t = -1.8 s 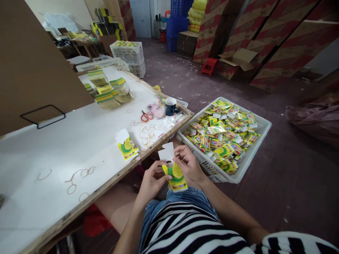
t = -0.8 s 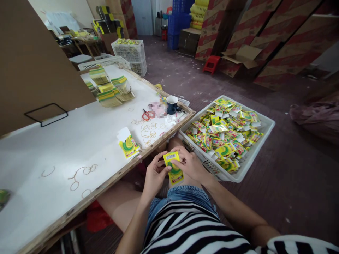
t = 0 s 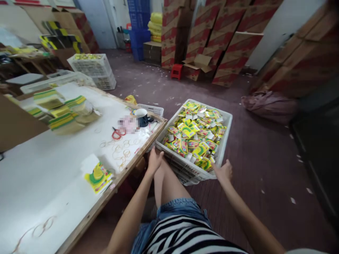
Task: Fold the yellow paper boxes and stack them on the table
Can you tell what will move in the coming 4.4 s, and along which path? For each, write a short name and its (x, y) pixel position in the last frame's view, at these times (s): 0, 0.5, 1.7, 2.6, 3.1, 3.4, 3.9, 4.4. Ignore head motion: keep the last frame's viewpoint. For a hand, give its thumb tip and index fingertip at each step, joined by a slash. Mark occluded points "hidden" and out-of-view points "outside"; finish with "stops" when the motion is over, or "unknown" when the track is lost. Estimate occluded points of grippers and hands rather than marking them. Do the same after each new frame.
white plastic crate of folded boxes: (195, 139) (200, 135) (208, 141) (211, 144) (219, 144) (220, 144) (218, 149) (216, 157)
left hand: (162, 152)/(157, 145) (170, 151)/(166, 147) (174, 159)/(174, 156) (184, 168)/(183, 165) (217, 201)/(222, 196) (194, 182)/(196, 177) (170, 169)/(168, 165) (96, 177)/(77, 180)
right hand: (211, 162)/(221, 158) (227, 161)/(230, 160) (242, 167)/(243, 168) (250, 168)/(251, 168) unknown

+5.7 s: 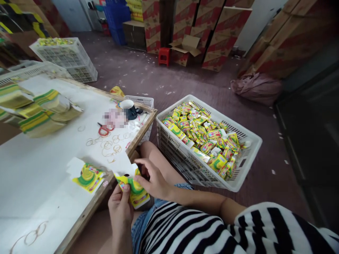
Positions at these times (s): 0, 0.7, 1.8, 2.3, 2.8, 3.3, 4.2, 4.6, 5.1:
yellow paper box: (133, 188) (149, 189) (144, 182) (161, 164) (232, 142) hidden hidden hidden hidden
yellow paper box: (88, 177) (88, 177) (88, 177) (88, 177) (84, 180) (132, 168) (148, 183) (149, 174) (156, 188)
left hand: (129, 184)/(131, 179) (147, 189)/(137, 174) (145, 181)/(140, 168) (152, 174)/(145, 160) (91, 186)/(79, 190) (130, 183)/(126, 182) (145, 181)/(149, 172) (147, 178)/(138, 169) (152, 189)/(145, 170)
right hand: (134, 178)/(134, 169) (148, 173)/(148, 175) (148, 174)/(143, 167) (168, 156)/(166, 156) (156, 162)/(154, 160) (128, 183)/(121, 171) (147, 177)/(146, 165) (149, 171)/(150, 170) (154, 171)/(157, 177)

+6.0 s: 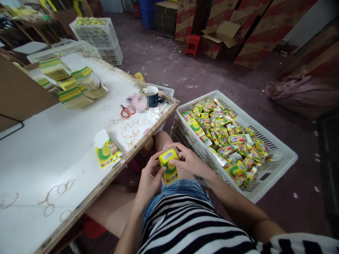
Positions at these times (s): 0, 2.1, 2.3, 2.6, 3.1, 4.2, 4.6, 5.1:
yellow paper box: (108, 152) hidden (108, 148) (101, 153) (157, 165) (167, 174) (168, 169) (168, 168)
right hand: (170, 162)/(166, 149) (220, 138)/(217, 137) (204, 140)/(200, 139) (182, 147)/(177, 146) (157, 163)/(156, 153) (167, 160)/(167, 162) (174, 152)/(169, 153) (169, 164)/(166, 154)

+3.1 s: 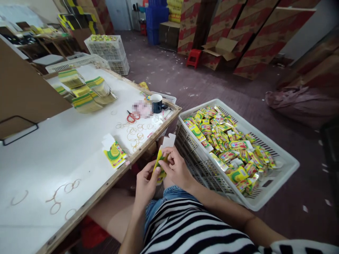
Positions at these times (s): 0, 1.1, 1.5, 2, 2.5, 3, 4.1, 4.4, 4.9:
yellow paper box: (162, 164) (171, 174) (171, 170) (171, 169) (178, 169) (244, 148) stops
yellow paper box: (115, 154) (115, 154) (115, 154) (115, 154) (115, 154) (114, 151) (167, 169) (174, 164) (179, 175)
left hand: (160, 167)/(161, 162) (168, 172)/(163, 160) (168, 169)/(165, 157) (170, 169)/(166, 156) (174, 166)/(169, 155) (120, 159)/(110, 160) (163, 165)/(165, 162) (171, 167)/(161, 153) (175, 174)/(168, 156)
right hand: (161, 162)/(161, 154) (171, 161)/(170, 163) (177, 153)/(172, 154) (172, 165)/(170, 156) (180, 156)/(177, 154) (185, 155)/(185, 150) (170, 161)/(169, 155) (175, 160)/(175, 150) (180, 156)/(179, 155)

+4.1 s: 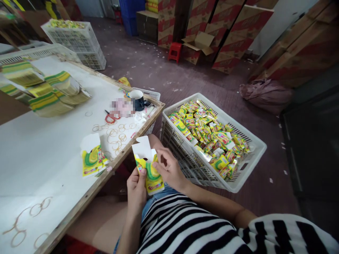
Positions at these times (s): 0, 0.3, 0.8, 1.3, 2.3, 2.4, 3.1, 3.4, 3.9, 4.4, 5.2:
yellow paper box: (150, 174) (158, 166) (164, 177) (162, 170) (218, 138) stops
yellow paper box: (93, 159) (93, 159) (93, 159) (93, 159) (88, 160) (89, 160) (144, 178) (146, 174) (156, 173) (162, 175) (159, 170)
left hand: (147, 168)/(150, 164) (155, 170)/(144, 155) (160, 176)/(152, 158) (160, 171)/(156, 157) (98, 169)/(81, 171) (94, 170)/(83, 172) (143, 176)/(152, 168) (145, 169)/(150, 164) (155, 177)/(149, 158) (159, 174)/(154, 159) (159, 169)/(155, 157)
right hand: (154, 164)/(153, 156) (159, 161)/(159, 150) (164, 157)/(163, 155) (164, 164)/(160, 155) (179, 148)/(179, 144) (173, 152)/(173, 148) (143, 169)/(144, 160) (150, 166)/(151, 153) (160, 163)/(158, 156) (168, 154)/(163, 155) (161, 164)/(160, 155)

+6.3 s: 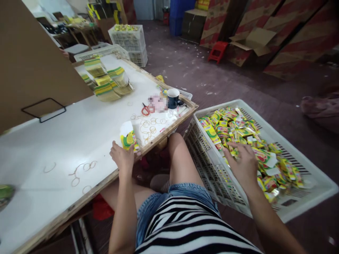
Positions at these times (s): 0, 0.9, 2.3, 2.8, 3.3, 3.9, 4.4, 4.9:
yellow paper box: (206, 165) (250, 159) stops
yellow paper box: (128, 139) (182, 151) (180, 164) (186, 167) (192, 176) (191, 169) (189, 167) (196, 169)
left hand: (134, 145)/(120, 141) (176, 163)/(175, 166) (178, 160)/(179, 158) (182, 165)/(175, 150) (188, 173)/(182, 162) (188, 167)/(185, 155) (188, 165)/(184, 153) (192, 165)/(188, 153)
right hand: (224, 147)/(225, 144) (181, 156)/(183, 141) (185, 160)/(184, 150) (188, 160)/(184, 153) (193, 159)/(186, 162) (190, 164)/(186, 155) (187, 163)/(187, 152) (197, 156)/(192, 154)

